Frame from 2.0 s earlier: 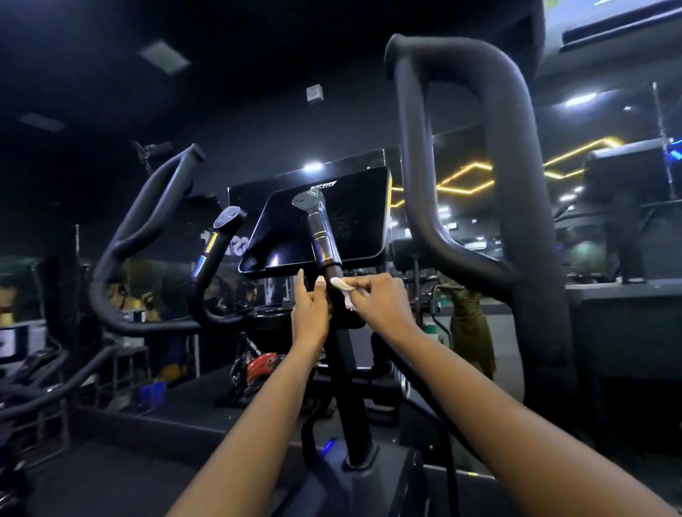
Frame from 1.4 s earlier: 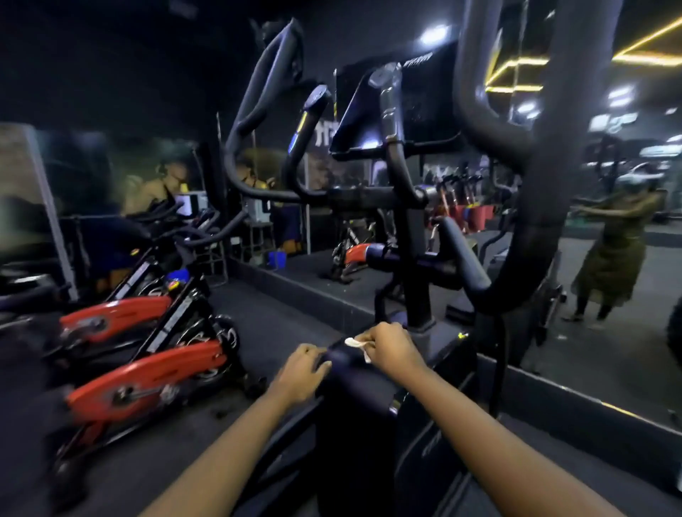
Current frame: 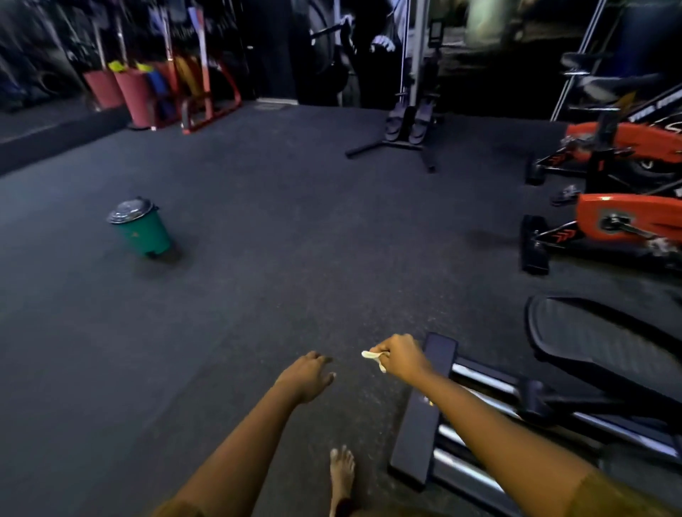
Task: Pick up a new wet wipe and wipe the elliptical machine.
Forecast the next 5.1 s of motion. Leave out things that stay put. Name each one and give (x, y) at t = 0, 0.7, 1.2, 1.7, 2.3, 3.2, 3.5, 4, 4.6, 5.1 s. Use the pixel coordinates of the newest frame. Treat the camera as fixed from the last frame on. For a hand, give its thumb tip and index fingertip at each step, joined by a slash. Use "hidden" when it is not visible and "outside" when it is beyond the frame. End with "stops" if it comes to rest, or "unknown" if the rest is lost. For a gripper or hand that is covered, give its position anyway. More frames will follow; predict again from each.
white wet wipe: (374, 358) (397, 217) (492, 176) (608, 159) outside hidden hidden hidden hidden hidden
left hand: (335, 371)/(331, 353) (367, 203)/(369, 200) (467, 159)/(476, 161) (588, 147)/(604, 150) outside outside unknown
right hand: (379, 359)/(370, 362) (399, 216)/(396, 218) (493, 177)/(488, 176) (611, 158)/(610, 159) outside unknown

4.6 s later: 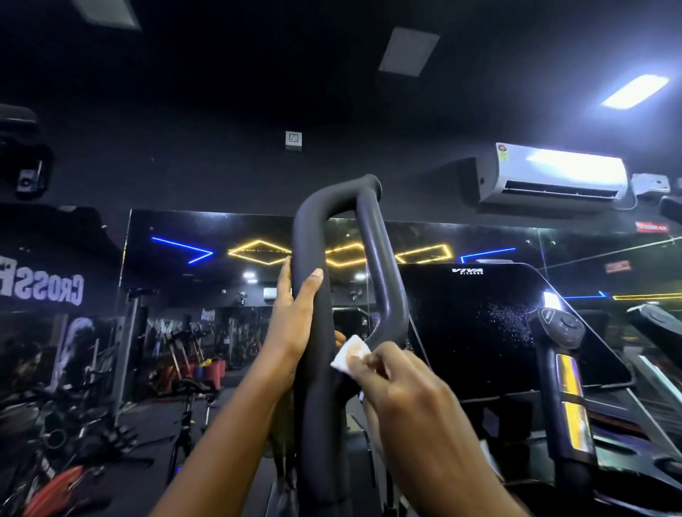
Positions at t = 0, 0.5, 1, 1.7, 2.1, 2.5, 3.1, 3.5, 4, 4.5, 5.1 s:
white wet wipe: (351, 355) (345, 349) (376, 321) (353, 224) (376, 271) (381, 208) (398, 297) (375, 182) (340, 193) (348, 177) (291, 249)
left hand: (321, 272)/(298, 251) (317, 271)/(295, 253) (321, 271)/(298, 252) (324, 243)/(292, 223) (322, 247)/(291, 225) (320, 249)/(288, 222) (320, 248)/(291, 224) (319, 250)/(292, 225) (319, 248)/(291, 223) (320, 245)/(291, 220) (290, 262)/(301, 257)
right hand: (358, 402)/(353, 371) (360, 380)/(341, 374) (398, 358)/(381, 329) (360, 223)/(354, 226) (396, 277)/(381, 258) (394, 227)/(382, 206) (408, 323)/(401, 294) (393, 185)/(381, 175) (357, 195)/(344, 192) (362, 180)/(346, 182) (311, 258)/(297, 263)

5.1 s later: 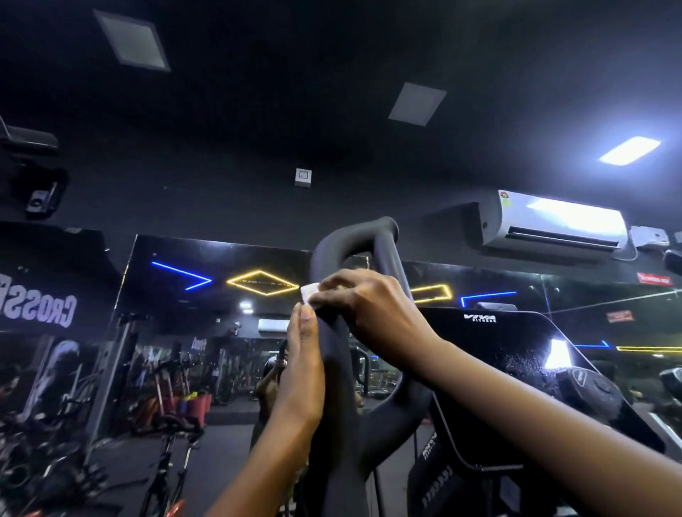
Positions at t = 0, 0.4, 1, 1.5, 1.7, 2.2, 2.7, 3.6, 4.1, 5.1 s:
white wet wipe: (310, 293) (346, 256) (329, 346) outside outside (356, 512) (370, 459) outside (591, 398) outside
left hand: (312, 309)/(316, 300) (321, 326)/(309, 301) (320, 355)/(320, 329) (309, 421)/(313, 357) (329, 425)/(313, 361) (330, 425)/(313, 363) (345, 428)/(313, 361) outside/(552, 444) (591, 465)/(583, 433) (626, 484)/(572, 430)
right hand: (332, 304)/(314, 308) (360, 264)/(346, 251) (349, 383)/(334, 362) outside outside/(373, 503) outside (384, 505)/(374, 457) outside (626, 426)/(593, 395) outside/(654, 516)

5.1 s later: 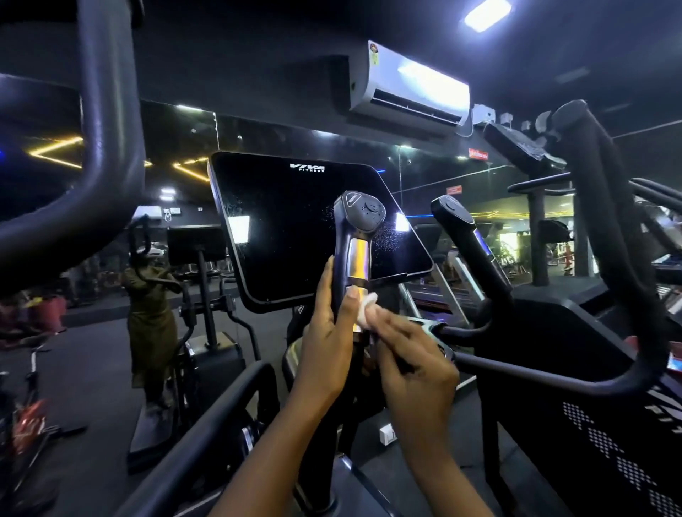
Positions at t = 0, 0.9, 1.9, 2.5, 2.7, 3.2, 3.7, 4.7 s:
white wet wipe: (367, 310) (391, 249) (374, 197) (368, 306) (377, 258) (348, 306) (332, 233) (374, 200)
left hand: (359, 283)/(336, 249) (360, 291)/(334, 245) (361, 293)/(334, 245) (358, 283)/(335, 244) (350, 287)/(333, 246) (336, 284)/(339, 249) (345, 292)/(335, 252) (360, 291)/(334, 246)
right hand: (376, 335)/(377, 304) (396, 255)/(394, 231) (390, 227)/(381, 202) (376, 337)/(372, 310) (389, 273)/(379, 249) (368, 317)/(349, 307) (347, 246)/(334, 243) (393, 232)/(376, 204)

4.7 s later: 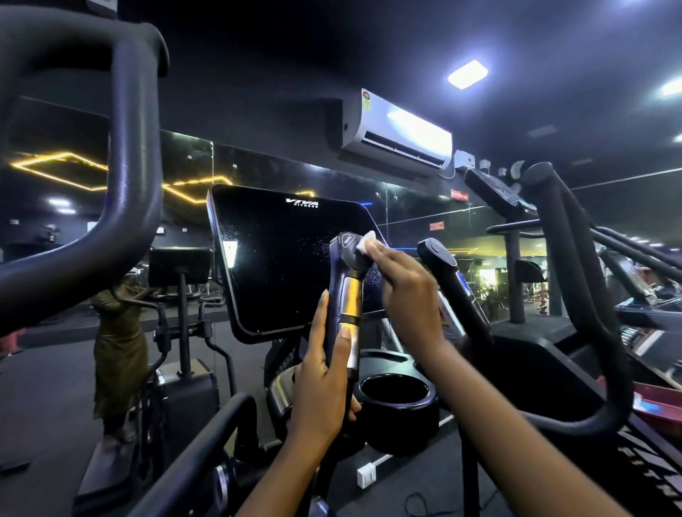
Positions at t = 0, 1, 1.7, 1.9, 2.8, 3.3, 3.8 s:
white wet wipe: (367, 242) (405, 269) (287, 216) (258, 196) (270, 194) (260, 254) (249, 218)
left hand: (352, 328)/(330, 284) (295, 295)/(272, 265) (234, 218)/(205, 203) (235, 220)/(210, 209) (228, 221)/(209, 209) (233, 222)/(211, 209) (233, 223)/(210, 209)
right hand: (383, 272)/(368, 246) (410, 288)/(407, 267) (300, 227)/(292, 215) (267, 203)/(262, 195) (284, 207)/(273, 197) (282, 255)/(264, 251) (265, 237)/(253, 225)

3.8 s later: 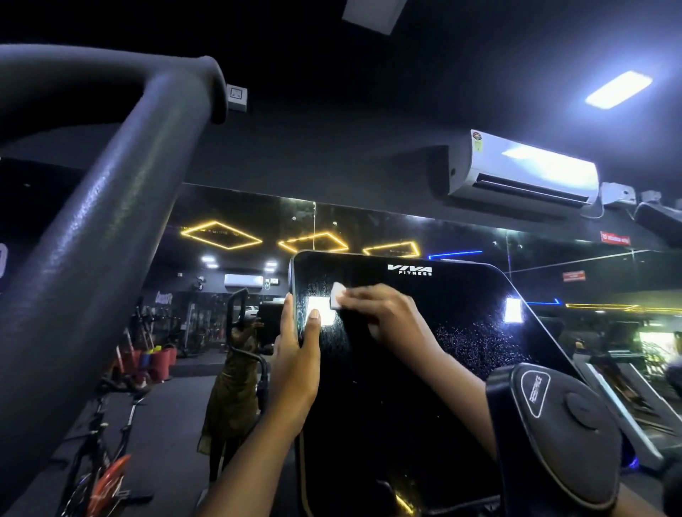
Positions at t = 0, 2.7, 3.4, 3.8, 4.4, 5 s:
white wet wipe: (338, 295) (303, 361) (378, 356) (394, 447) (429, 368) (458, 301)
left hand: (314, 308)/(288, 286) (304, 378)/(295, 349) (299, 382)/(288, 350) (314, 385)/(293, 350) (420, 418)/(396, 348) (428, 337)/(409, 288)
right hand: (358, 322)/(343, 305) (336, 385)/(309, 367) (401, 441)/(393, 360) (440, 487)/(414, 470) unknown

